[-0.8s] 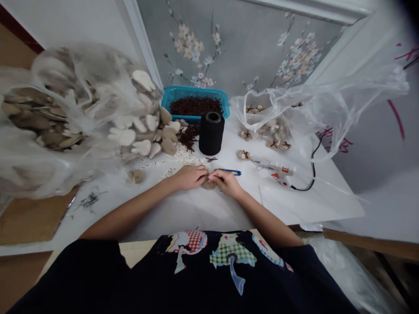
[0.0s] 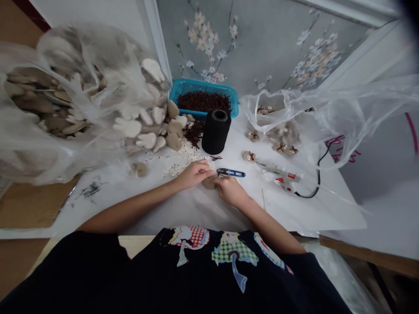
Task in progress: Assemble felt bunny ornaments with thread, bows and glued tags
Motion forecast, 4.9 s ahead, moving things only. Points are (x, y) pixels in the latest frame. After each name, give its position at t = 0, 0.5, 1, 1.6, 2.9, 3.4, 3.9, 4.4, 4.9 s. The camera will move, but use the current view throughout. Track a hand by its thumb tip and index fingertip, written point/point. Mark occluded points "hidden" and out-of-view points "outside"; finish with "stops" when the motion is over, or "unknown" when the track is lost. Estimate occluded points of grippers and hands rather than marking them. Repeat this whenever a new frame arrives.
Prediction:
cream and tan felt bunny: (209, 182) (208, 182) (208, 180) (214, 175) (220, 198) (215, 187) (218, 190) (216, 197) (211, 184)
left hand: (213, 171)/(204, 178) (204, 149)/(197, 166) (210, 183)/(205, 177) (221, 178)/(214, 172) (218, 209)/(213, 214) (220, 188)/(213, 189) (219, 194)/(213, 198) (212, 202)/(208, 209) (200, 212)/(197, 218)
right hand: (220, 186)/(207, 185) (215, 186)/(209, 188) (217, 183)/(208, 181) (226, 185)/(223, 190) (226, 195)/(225, 200) (225, 191)/(222, 194) (224, 188)/(222, 192) (224, 190)/(220, 190) (207, 189)/(208, 190)

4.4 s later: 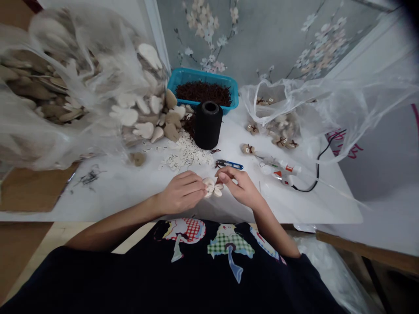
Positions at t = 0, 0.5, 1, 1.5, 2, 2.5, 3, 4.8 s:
cream and tan felt bunny: (211, 188) (208, 175) (145, 150) stops
cream and tan felt bunny: hidden hidden hidden hidden (201, 151) (220, 176) (223, 179) (218, 176)
black thread spool: (208, 125) (208, 125) (208, 125) (202, 132) (220, 121) stops
left hand: (206, 191)/(201, 198) (194, 202)/(191, 207) (163, 179)/(167, 173) (143, 142)/(154, 136) (194, 153)/(198, 142) (210, 178)/(216, 172) (219, 186)/(223, 178) (200, 81)/(202, 92)
right hand: (218, 180)/(214, 180) (202, 179)/(203, 181) (175, 161)/(178, 144) (194, 139)/(211, 116) (200, 161)/(216, 134) (220, 184)/(218, 182) (226, 189)/(222, 186) (227, 182)/(224, 185)

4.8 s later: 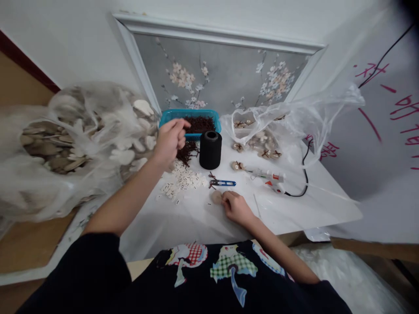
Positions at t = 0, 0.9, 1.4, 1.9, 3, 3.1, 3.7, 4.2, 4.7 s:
cream and tan felt bunny: (217, 197) (215, 201) (215, 200) (217, 196) (199, 219) (197, 228) (199, 277) (198, 282) (207, 253)
black thread spool: (210, 150) (210, 150) (210, 150) (214, 145) (227, 140) stops
left hand: (187, 123)/(190, 131) (210, 204)/(213, 204) (200, 211)/(200, 209) (213, 163)/(209, 165) (192, 246)/(193, 245) (194, 252)/(195, 252) (202, 260)/(201, 261) (203, 262)/(203, 265) (206, 258)/(207, 263)
right hand: (227, 202)/(224, 205) (221, 206)/(217, 206) (223, 202)/(220, 207) (225, 200)/(224, 205) (208, 224)/(206, 230) (207, 232)/(205, 239) (211, 274)/(209, 284) (214, 275)/(212, 287) (218, 262)/(216, 272)

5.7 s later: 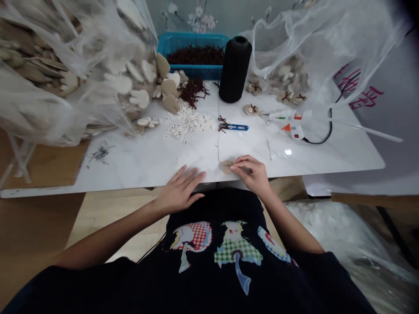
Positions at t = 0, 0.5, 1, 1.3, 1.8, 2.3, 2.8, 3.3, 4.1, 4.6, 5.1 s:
cream and tan felt bunny: (227, 167) (230, 161) (227, 163) (228, 160) (225, 158) (228, 162) (223, 161) (222, 157) (207, 151) (209, 151) (202, 148)
black thread spool: (235, 70) (235, 70) (235, 70) (235, 70) (235, 70) (235, 70) (235, 70) (235, 70) (240, 61) (244, 54) (244, 54)
left hand: (200, 187)/(202, 170) (227, 161)/(231, 151) (220, 159)/(214, 161) (223, 165)/(217, 167) (222, 158)/(208, 159) (216, 157)/(204, 161) (225, 130)/(217, 144) (209, 114)/(203, 130) unknown
right hand: (232, 167)/(232, 168) (237, 162)/(233, 164) (234, 155)/(233, 159) (234, 153)/(234, 157) (234, 153)/(234, 157) (232, 157)/(233, 162) (229, 158)/(226, 162) (221, 155)/(223, 157) (212, 154)/(210, 155) (212, 154)/(210, 156) (215, 148)/(208, 152)

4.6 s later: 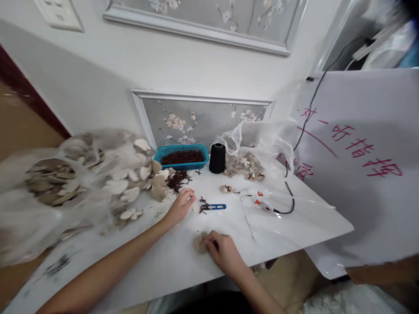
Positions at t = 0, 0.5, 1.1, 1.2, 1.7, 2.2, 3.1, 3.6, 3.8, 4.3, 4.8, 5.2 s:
cream and tan felt bunny: (201, 242) (195, 239) (198, 242) (199, 240) (204, 263) (207, 284) (203, 257) (205, 254) (204, 253) (199, 254) (201, 251) (201, 251)
blue thread snips: (215, 207) (215, 207) (215, 207) (215, 207) (215, 207) (215, 207) (215, 207) (215, 207) (215, 207) (215, 207) (215, 207) (220, 215)
left hand: (197, 198)/(194, 202) (200, 244)/(193, 241) (195, 246)/(192, 239) (195, 243)/(190, 241) (201, 269)/(195, 272) (195, 292)/(201, 294) (198, 260)/(196, 257) (198, 257)/(203, 254) (198, 255)/(201, 258) (195, 248)/(196, 244) (196, 252)/(201, 250) (195, 255)/(197, 253)
right hand: (204, 246)/(201, 249) (206, 240)/(199, 245) (204, 248)/(202, 253) (205, 252)/(202, 256) (206, 253)/(202, 258) (209, 267)/(209, 275) (207, 266)/(203, 274) (208, 269)/(205, 275) (207, 265)/(203, 270) (204, 262)/(200, 267) (219, 228)/(218, 224) (223, 215)/(225, 211)

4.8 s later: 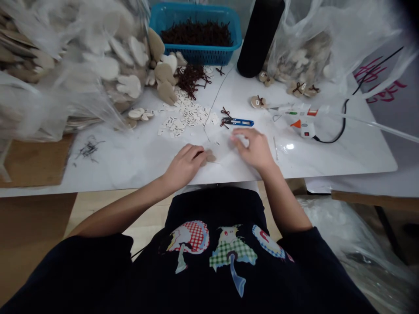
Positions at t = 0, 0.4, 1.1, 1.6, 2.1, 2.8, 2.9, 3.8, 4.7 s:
cream and tan felt bunny: (208, 157) (208, 157) (211, 159) (209, 159) (206, 161) (206, 167) (206, 167) (205, 163) (214, 185)
blue thread snips: (239, 122) (233, 127) (234, 132) (221, 157) (210, 161) (235, 130) (235, 130) (244, 131) (244, 131)
left hand: (204, 157)/(209, 156) (203, 159)/(205, 158) (207, 162)/(208, 162) (204, 161)/(205, 161) (201, 160)/(204, 161) (84, 153)/(74, 158) (78, 145)/(70, 154) (211, 169)/(206, 164) (214, 187)/(213, 184)
right hand: (232, 139)/(230, 135) (236, 128)/(238, 125) (232, 135)/(233, 128) (225, 158)/(222, 152) (216, 162)/(213, 160) (239, 133)/(236, 125) (240, 133)/(238, 123) (216, 169)/(210, 172) (219, 172)/(218, 179)

